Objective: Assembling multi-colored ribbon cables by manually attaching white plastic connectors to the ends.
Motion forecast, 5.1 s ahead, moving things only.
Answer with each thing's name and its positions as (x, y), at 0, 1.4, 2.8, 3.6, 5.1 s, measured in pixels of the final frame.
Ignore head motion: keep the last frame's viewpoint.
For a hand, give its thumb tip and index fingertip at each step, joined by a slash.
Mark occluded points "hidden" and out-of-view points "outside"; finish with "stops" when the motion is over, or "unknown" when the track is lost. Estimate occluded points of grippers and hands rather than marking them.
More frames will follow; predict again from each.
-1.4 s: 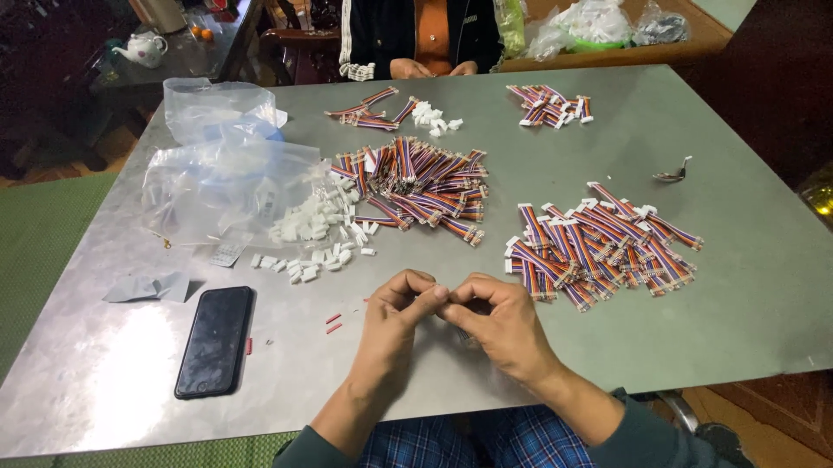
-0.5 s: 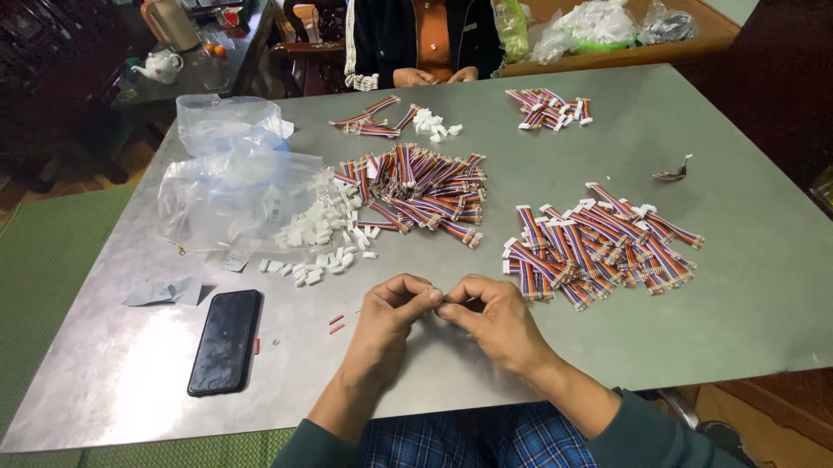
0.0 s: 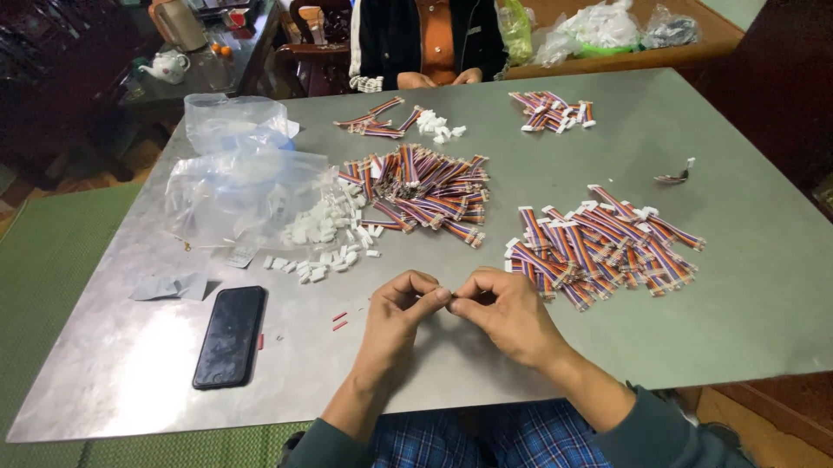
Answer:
left hand: (451, 292)/(441, 299) (372, 300)/(368, 285) (439, 278)/(436, 268) (430, 277)/(439, 265) (443, 296)/(446, 279)
right hand: (450, 304)/(455, 307) (447, 297)/(447, 300) (450, 286)/(447, 289) (452, 288)/(446, 288) (454, 303)/(455, 303)

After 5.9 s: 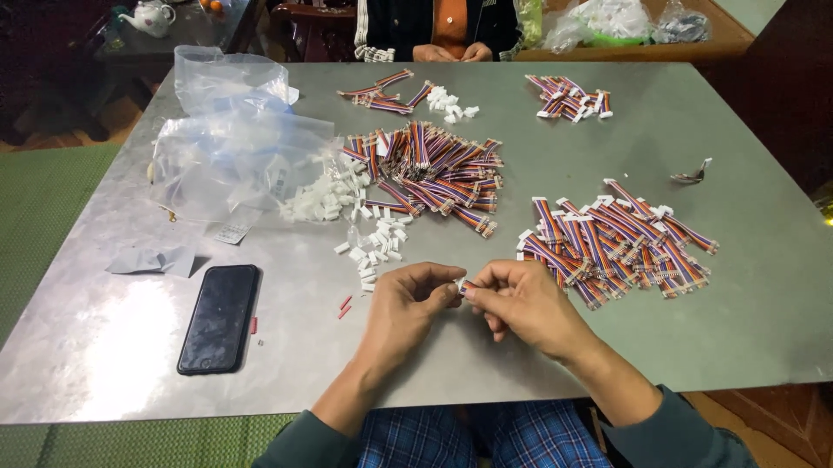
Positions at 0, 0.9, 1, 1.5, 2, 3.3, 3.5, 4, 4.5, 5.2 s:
multi-colored ribbon cable: hidden hidden hidden hidden hidden (465, 231) (462, 241) (460, 265) (477, 271) (480, 335)
left hand: (455, 289)/(462, 273) (449, 273)/(458, 268) (453, 274)/(458, 280) (458, 275)/(459, 293) (459, 272)/(456, 294) (458, 270)/(456, 265) (461, 267)/(462, 268) (468, 299)/(468, 308) (477, 313)/(466, 322) (474, 301)/(467, 297)
right hand: (464, 298)/(467, 304) (470, 286)/(460, 298) (464, 288)/(453, 298) (465, 286)/(465, 299) (464, 290)/(467, 303) (486, 238)/(495, 250) (490, 252)/(487, 258) (462, 290)/(453, 282) (464, 295)/(480, 307) (453, 321)/(467, 325)

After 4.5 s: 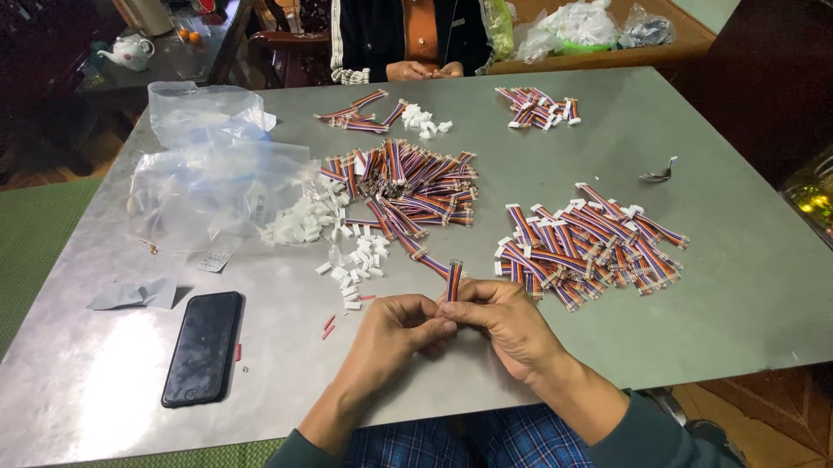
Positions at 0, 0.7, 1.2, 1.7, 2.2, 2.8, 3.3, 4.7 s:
multi-colored ribbon cable: (453, 282) (459, 345) (439, 300) (446, 292) (448, 286) (447, 287) (447, 289) (459, 301)
white plastic connector: hidden hidden hidden hidden (433, 283) (437, 283) (438, 283) (449, 296)
left hand: (455, 323)/(446, 333) (452, 312)/(446, 308) (437, 288)/(432, 303) (373, 279)/(376, 272) (437, 291)/(433, 274) (430, 280)/(442, 272) (431, 279)/(442, 275) (445, 299)/(448, 282)
right hand: (441, 307)/(457, 318) (432, 333)/(446, 336) (430, 303)/(432, 315) (447, 299)/(448, 305) (449, 291)/(450, 296) (454, 291)/(447, 296) (453, 294)/(448, 300) (457, 306)/(460, 313)

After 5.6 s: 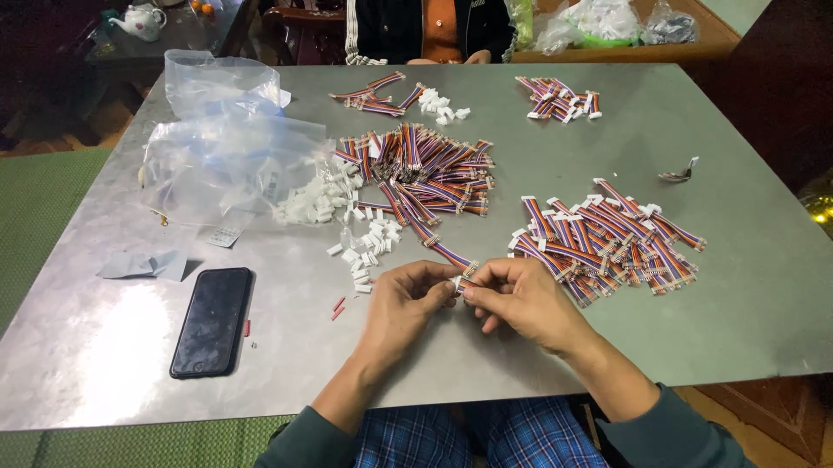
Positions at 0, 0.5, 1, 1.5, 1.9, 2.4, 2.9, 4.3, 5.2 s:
multi-colored ribbon cable: (467, 285) (464, 286) (463, 287) (481, 309) (507, 261) hidden hidden hidden hidden
white plastic connector: (457, 282) (452, 282) (459, 281) (452, 292) (489, 250) hidden hidden hidden hidden
multi-colored ribbon cable: (452, 256) (452, 256) (452, 256) (452, 256) (452, 256) (449, 256) (448, 281) (462, 252) (473, 258)
left hand: (453, 288)/(460, 271) (448, 284)/(452, 272) (455, 278)/(460, 291) (451, 272)/(450, 297) (418, 247)/(437, 261) (422, 254)/(430, 248) (423, 252)/(427, 248) (472, 286)/(469, 290) (477, 297)/(473, 300)
right hand: (463, 298)/(466, 299) (467, 288)/(456, 291) (461, 287)/(457, 299) (457, 293)/(458, 307) (498, 261)/(500, 267) (463, 270)/(455, 252) (463, 291)/(458, 283) (454, 279)/(453, 279) (456, 278)/(461, 286)

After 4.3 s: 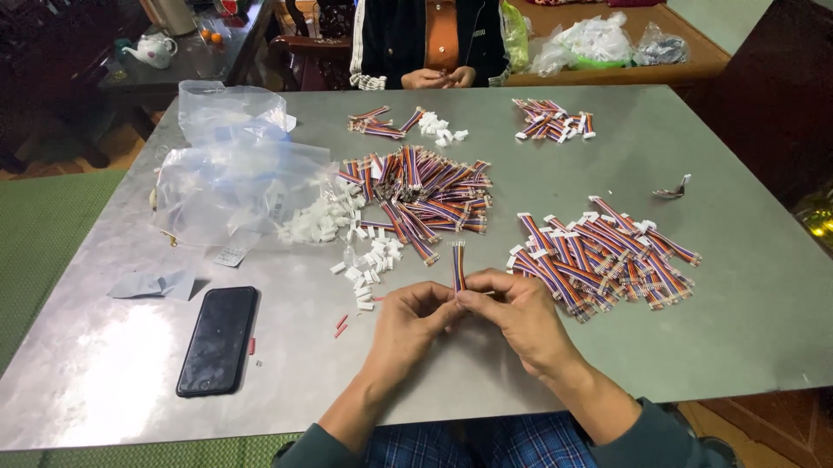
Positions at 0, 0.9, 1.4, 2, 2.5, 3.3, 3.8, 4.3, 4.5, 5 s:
multi-colored ribbon cable: (458, 269) (469, 274) (474, 329) (454, 309) (450, 296) (461, 286) (452, 289) (449, 293) (449, 295) (457, 301)
white plastic connector: hidden hidden hidden hidden hidden hidden (434, 283) (440, 287) (441, 289) (449, 298)
left hand: (470, 302)/(467, 305) (474, 313)/(471, 316) (460, 294)/(453, 283) (456, 296)/(448, 299) (374, 309)/(374, 299) (435, 291)/(438, 281) (428, 281)/(439, 268) (434, 284)/(445, 276) (436, 285)/(445, 279) (444, 294)/(449, 284)
right hand: (451, 295)/(451, 295) (454, 294)/(459, 301) (449, 313)/(462, 321) (447, 306)/(447, 312) (448, 299)/(449, 304) (460, 288)/(457, 289) (455, 294)/(455, 298) (453, 297)/(448, 300) (451, 297)/(447, 300) (459, 303)/(460, 315)

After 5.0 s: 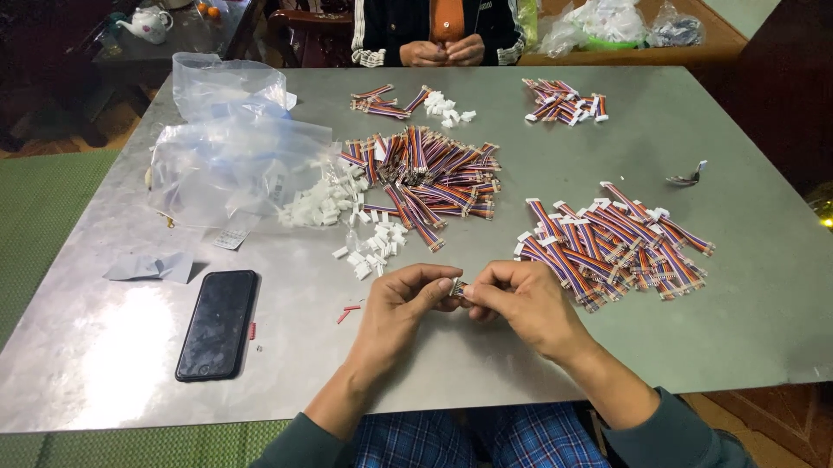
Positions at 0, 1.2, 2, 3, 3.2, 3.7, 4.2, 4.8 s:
multi-colored ribbon cable: (466, 291) (466, 290) (463, 292) (461, 292) (459, 294) (462, 296) (469, 310) hidden
left hand: (452, 283)/(457, 273) (449, 293)/(454, 276) (446, 296)/(453, 279) (448, 282)/(454, 281) (452, 281)/(458, 289) (447, 276)/(445, 301) (453, 281)/(453, 300) (413, 254)/(424, 253)
right hand: (467, 293)/(467, 306) (463, 303)/(467, 308) (463, 293)/(458, 294) (462, 293)/(454, 303) (454, 298)/(446, 308) (455, 290)/(456, 305) (455, 300)/(456, 312) (436, 251)/(442, 235)

